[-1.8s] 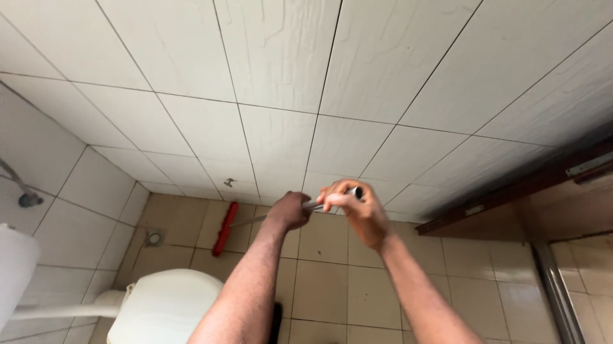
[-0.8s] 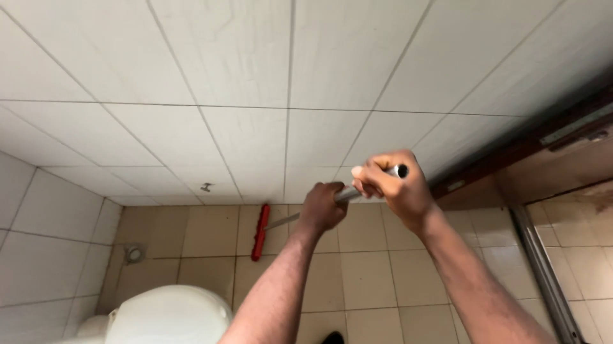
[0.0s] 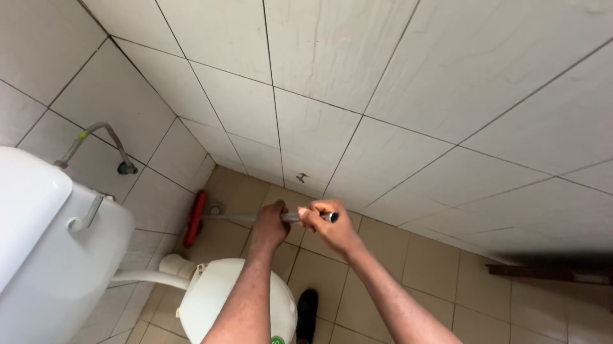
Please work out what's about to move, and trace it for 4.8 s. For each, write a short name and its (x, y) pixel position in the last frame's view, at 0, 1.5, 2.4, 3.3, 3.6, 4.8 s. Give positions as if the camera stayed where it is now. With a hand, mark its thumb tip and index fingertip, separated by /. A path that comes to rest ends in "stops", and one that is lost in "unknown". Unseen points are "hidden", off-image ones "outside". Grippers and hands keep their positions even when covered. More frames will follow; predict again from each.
red broom with metal handle: (241, 218) (291, 188) (248, 186) (247, 186) (237, 211) (288, 193)
left hand: (286, 218)/(286, 209) (331, 199)/(339, 189) (288, 193)/(280, 187) (294, 192)/(296, 182) (273, 225)/(276, 211) (328, 204)/(332, 187)
right hand: (301, 210)/(319, 227) (366, 179)/(371, 195) (304, 191)/(315, 209) (330, 170)/(325, 184) (292, 223)/(309, 238) (362, 196)/(369, 217)

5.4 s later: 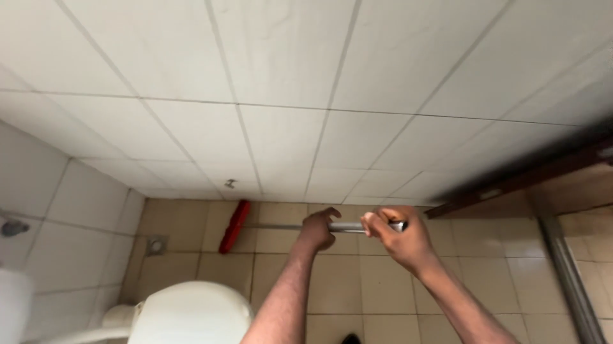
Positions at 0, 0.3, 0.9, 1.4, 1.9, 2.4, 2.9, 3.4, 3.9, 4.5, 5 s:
red broom with metal handle: (285, 226) (346, 235) (303, 239) (296, 237) (337, 243) (235, 235) (293, 252) (339, 263) (225, 246) (250, 235) (138, 263)
left hand: (330, 238)/(337, 215) (384, 243)/(396, 225) (334, 233)/(344, 221) (334, 244)/(341, 236) (379, 260)/(392, 256) (290, 242)/(298, 228) (339, 258)/(352, 243) (383, 252)/(393, 253) (276, 240)/(284, 235) (317, 227)/(322, 223) (206, 239)/(208, 231)
right hand: (368, 212)/(375, 236) (458, 226)/(483, 252) (400, 222)/(422, 249) (383, 240)/(388, 265) (463, 269)/(474, 305) (358, 232)/(357, 263) (405, 240)/(413, 274) (464, 241)/(479, 274) (317, 230)/(329, 254) (341, 195)/(352, 224) (200, 215)/(204, 236)

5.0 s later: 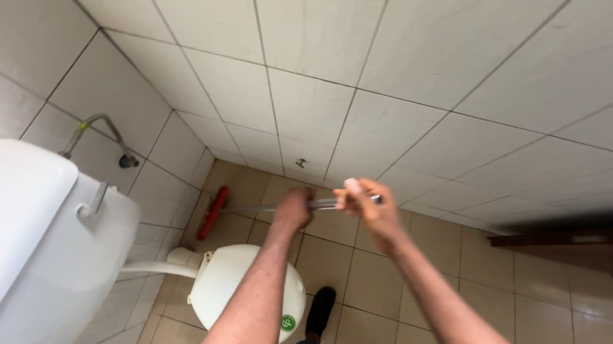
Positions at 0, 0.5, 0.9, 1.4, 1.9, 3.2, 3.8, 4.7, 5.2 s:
red broom with metal handle: (262, 209) (277, 217) (344, 199) (285, 180) (369, 212) (492, 310) (594, 322) outside outside
left hand: (306, 206)/(309, 200) (318, 218)/(320, 204) (386, 192)/(392, 186) (315, 183)/(315, 172) (400, 223)/(407, 213) (544, 331)/(539, 320) outside outside outside
right hand: (351, 181)/(344, 202) (353, 199)/(361, 222) (450, 147)/(475, 174) (355, 166)/(366, 186) (492, 205)/(504, 236) outside outside outside outside

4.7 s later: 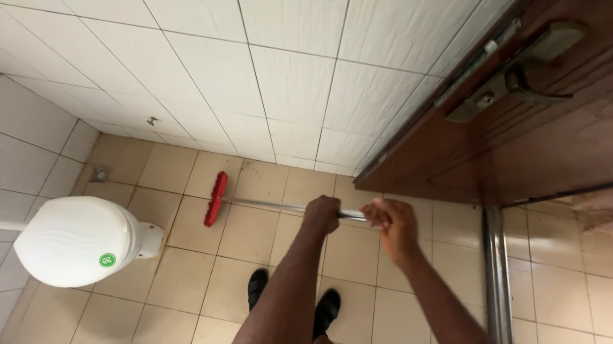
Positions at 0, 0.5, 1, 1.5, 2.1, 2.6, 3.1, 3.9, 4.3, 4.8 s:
red broom with metal handle: (275, 206) (350, 226) (306, 205) (171, 173) (235, 179) (246, 175) (181, 169) (297, 199) (205, 182) (154, 202)
left hand: (333, 215)/(336, 214) (423, 232)/(432, 229) (387, 206)/(395, 205) (226, 183)/(231, 180) (299, 203)/(307, 197) (312, 196)/(322, 193) (231, 186)/(237, 176) (352, 222)/(362, 213) (271, 194)/(280, 188) (211, 214)/(220, 209)
right hand: (379, 199)/(386, 223) (506, 210)/(520, 239) (483, 183)/(482, 202) (221, 162)/(222, 176) (310, 188)/(302, 196) (321, 164)/(325, 194) (221, 173)/(221, 186) (387, 209)/(386, 233) (283, 177)/(275, 187) (204, 203)/(205, 218)

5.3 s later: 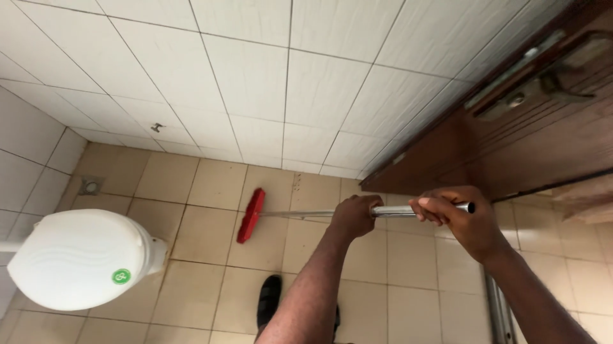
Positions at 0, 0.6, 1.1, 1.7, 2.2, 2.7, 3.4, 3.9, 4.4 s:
red broom with metal handle: (311, 213) (256, 240) (309, 238) (225, 289) outside (178, 325) outside (100, 341) (134, 332)
left hand: (370, 214)/(380, 208) (303, 227)/(298, 218) (359, 220)/(357, 211) (293, 227)/(294, 230) (174, 320)/(183, 309) (262, 267)/(270, 254) (152, 315)/(161, 306) (190, 271)/(186, 262) (240, 253)/(229, 261)
right hand: (426, 197)/(419, 211) (345, 210)/(355, 237) (416, 195)/(427, 223) (306, 186)/(330, 218) (151, 324)/outside (258, 242)/(286, 265) (121, 305)/(149, 329) (145, 239)/(169, 263) (208, 196)/(230, 227)

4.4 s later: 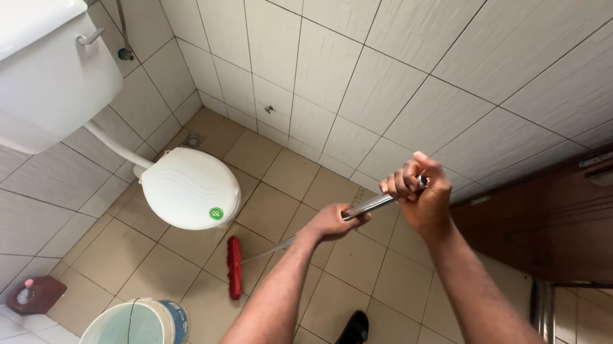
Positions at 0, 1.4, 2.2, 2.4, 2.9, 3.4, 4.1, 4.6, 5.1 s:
red broom with metal handle: (285, 244) (409, 246) (372, 270) (357, 281) outside (335, 308) (317, 272) (306, 282) (395, 245)
left hand: (367, 221)/(350, 225) (410, 223)/(399, 203) outside/(209, 326) outside outside outside outside outside outside/(226, 328)
right hand: (412, 157)/(418, 186) (479, 180)/(496, 203) (425, 179)/(440, 200) (422, 178)/(437, 206) (329, 240)/(342, 263) (389, 201)/(402, 220) (389, 161)/(400, 183) (379, 194)/(384, 216) (498, 141)/(509, 164)

